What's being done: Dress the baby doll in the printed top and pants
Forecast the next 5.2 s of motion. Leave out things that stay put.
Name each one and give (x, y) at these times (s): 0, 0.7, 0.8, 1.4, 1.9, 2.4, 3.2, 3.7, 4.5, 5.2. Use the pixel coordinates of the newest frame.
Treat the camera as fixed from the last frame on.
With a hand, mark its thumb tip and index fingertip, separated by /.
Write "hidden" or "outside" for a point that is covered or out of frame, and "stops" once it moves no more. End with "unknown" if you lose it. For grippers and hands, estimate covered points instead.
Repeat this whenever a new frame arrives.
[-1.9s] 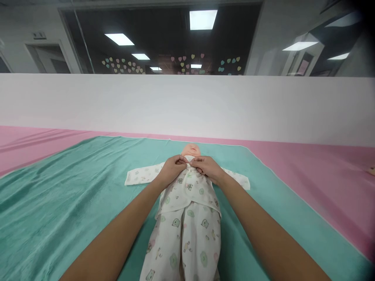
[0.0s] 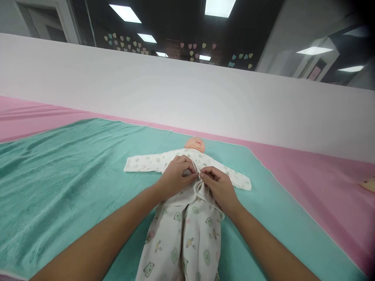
white printed baby top: (191, 174) (191, 174) (190, 174) (191, 174) (190, 174) (191, 174) (190, 174) (192, 173) (201, 176) (198, 179)
white printed baby pants: (182, 242) (182, 242) (182, 242) (182, 242) (182, 242) (182, 242) (182, 242) (182, 242) (182, 242) (180, 262)
left hand: (197, 174)/(196, 177) (196, 171)/(197, 174) (196, 171)/(197, 174) (197, 172)/(196, 174) (192, 172)/(194, 172) (195, 172)/(197, 171) (146, 158)/(143, 160) (132, 154)/(130, 154) (168, 195)/(167, 186) (159, 242)/(161, 244)
right hand: (202, 174)/(200, 175) (201, 176)/(200, 176) (201, 177)/(200, 177) (199, 182)/(193, 184) (200, 178)/(198, 176) (201, 179)/(199, 176) (247, 180)/(249, 180) (258, 174)/(254, 173) (217, 213)/(219, 214) outside/(221, 252)

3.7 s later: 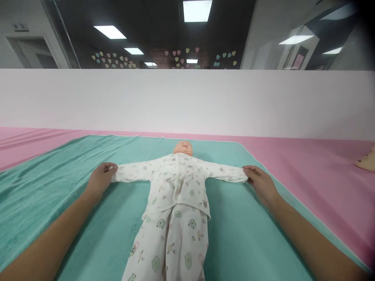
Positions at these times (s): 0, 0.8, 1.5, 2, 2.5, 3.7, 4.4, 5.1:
white printed baby top: (179, 179) (180, 182) (175, 185) (175, 185) (175, 185) (181, 168) stops
white printed baby pants: (169, 244) (169, 244) (167, 272) (171, 258) (181, 231) stops
left hand: (118, 168)/(117, 168) (148, 205)/(148, 195) (136, 254)/(140, 255) outside outside (147, 173)/(147, 161) (126, 169)/(127, 167) (176, 188)/(178, 179)
right hand: (244, 170)/(242, 169) (198, 217)/(203, 217) outside/(201, 256) outside outside/(190, 272) (215, 172)/(218, 161) (237, 168)/(235, 167) (196, 189)/(193, 186)

